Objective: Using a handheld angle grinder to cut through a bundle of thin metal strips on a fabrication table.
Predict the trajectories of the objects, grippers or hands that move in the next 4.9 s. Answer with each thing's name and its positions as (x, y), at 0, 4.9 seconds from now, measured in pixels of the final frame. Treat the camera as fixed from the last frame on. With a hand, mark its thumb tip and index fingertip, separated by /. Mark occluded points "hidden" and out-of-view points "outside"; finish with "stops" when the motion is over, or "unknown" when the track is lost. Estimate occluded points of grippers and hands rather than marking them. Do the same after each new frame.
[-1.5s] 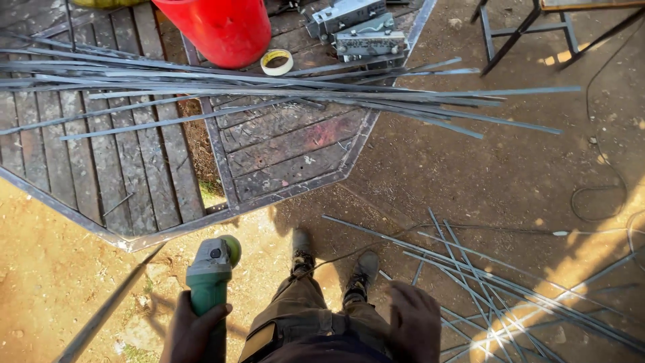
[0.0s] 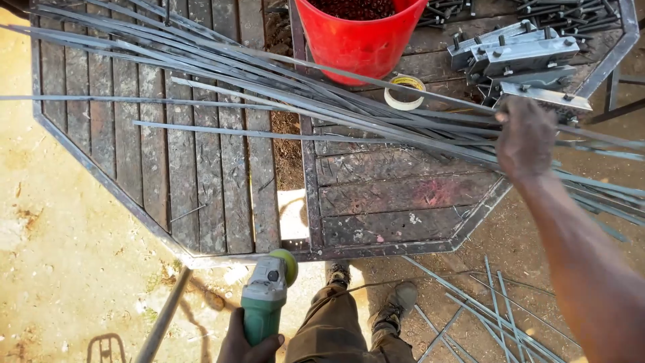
green angle grinder: (262, 315) (416, 350)
long thin metal strip: (378, 83) (438, 301)
left hand: (279, 336)/(258, 320) outside/(407, 305)
right hand: (503, 101)/(502, 107) outside

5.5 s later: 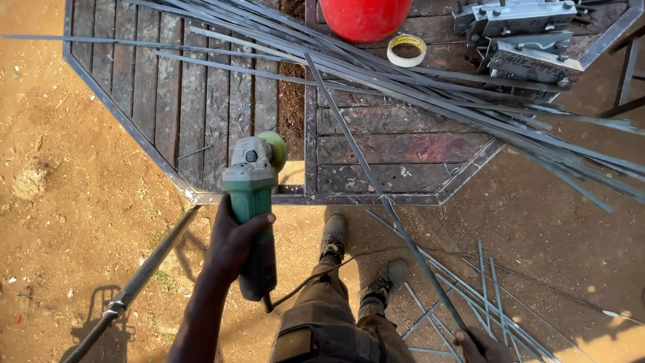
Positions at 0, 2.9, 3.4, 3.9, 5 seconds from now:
green angle grinder: (252, 212) (283, 156) (294, 152) (320, 183) (419, 322)
long thin metal strip: (413, 247) hidden hidden (358, 184) (376, 209)
left hand: (270, 217)/(253, 200) (302, 157)/(282, 146) (314, 152)/(292, 143) (338, 183)/(313, 171) (447, 337)/(411, 287)

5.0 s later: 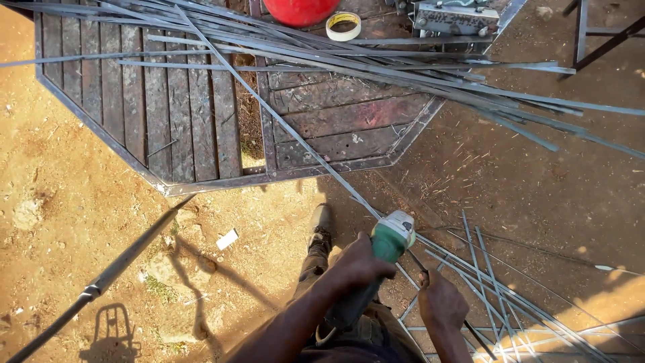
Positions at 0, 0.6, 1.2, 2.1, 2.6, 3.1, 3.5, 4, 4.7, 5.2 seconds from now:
green angle grinder: (373, 267) (275, 190) (203, 227) hidden hidden (224, 212) (231, 218) (248, 175) (263, 154) (289, 182)
long thin metal strip: (338, 178) (339, 177) (316, 157) (460, 213) outside (456, 195) (370, 238) (379, 232) (382, 236) (383, 237)
left hand: (396, 274)/(367, 239) (294, 185)/(272, 177) (219, 220)/(207, 217) unknown
right hand: (424, 275)/(426, 277) (421, 272)/(418, 283) (371, 218)/(365, 229) (459, 216)/(456, 209) outside (456, 227)/(442, 237) (394, 267)/(396, 259) (401, 265)/(407, 251) stops

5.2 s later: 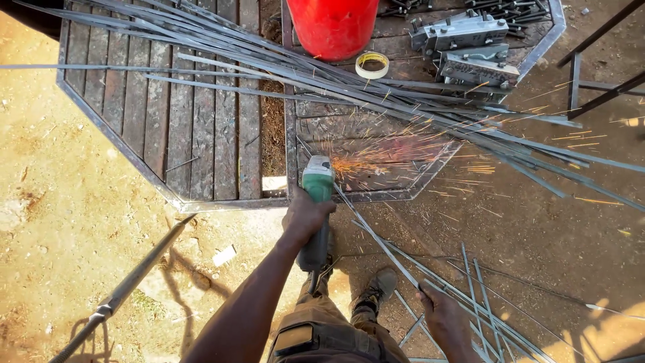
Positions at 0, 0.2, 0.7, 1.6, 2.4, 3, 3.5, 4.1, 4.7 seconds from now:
green angle grinder: (315, 209) (329, 220) (382, 271) (370, 274) (321, 266) (250, 246) (229, 219) (228, 207) (253, 206)
long thin metal strip: (403, 269) (408, 277) (409, 278) (413, 273) (490, 334) (491, 314) hidden hidden hidden
long thin metal strip: hidden hidden hidden hidden hidden hidden hidden (351, 99) (431, 125)
left hand: (334, 207)/(308, 193) (349, 217)/(321, 207) (405, 268)/(374, 254) (392, 271)/(362, 257) (342, 254)/(315, 253) (267, 231)/(245, 234) (244, 209)/(226, 213) (244, 197)/(226, 199) (272, 203)/(251, 209)
right hand: (419, 295)/(421, 282) (418, 295)/(419, 284) (413, 291)/(409, 281) (415, 291)/(416, 284) (492, 349)/(491, 336) (444, 271)/(444, 269) (432, 120)/(434, 111) (442, 119)/(437, 118) (434, 135)/(436, 126)

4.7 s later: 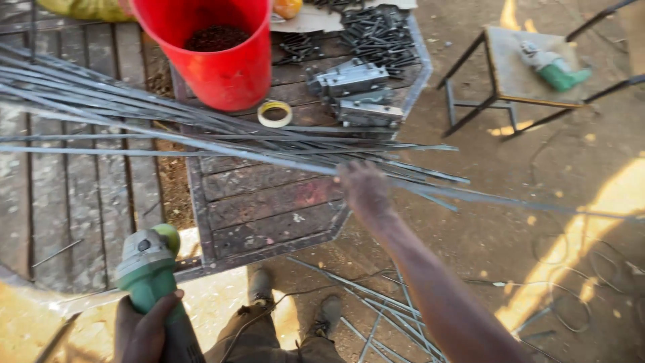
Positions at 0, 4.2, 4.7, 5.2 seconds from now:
green angle grinder: (156, 300) (314, 359) outside outside
long thin metal strip: (338, 173) hidden hidden (331, 303)
left hand: (180, 292)/(156, 302) (346, 354)/(300, 337) outside/(302, 341) outside/(317, 352)

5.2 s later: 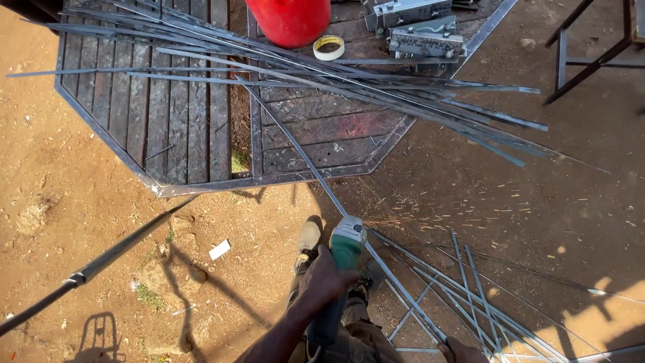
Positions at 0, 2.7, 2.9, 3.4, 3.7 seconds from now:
green angle grinder: (337, 274) (193, 194) (194, 192) (186, 180) (184, 179)
long thin metal strip: (371, 250) hidden (337, 133) (263, 85) (258, 82)
left hand: (360, 274)/(334, 259) (209, 180)/(197, 187) (211, 178)/(198, 186) (205, 167)/(192, 175) (197, 170)/(189, 169)

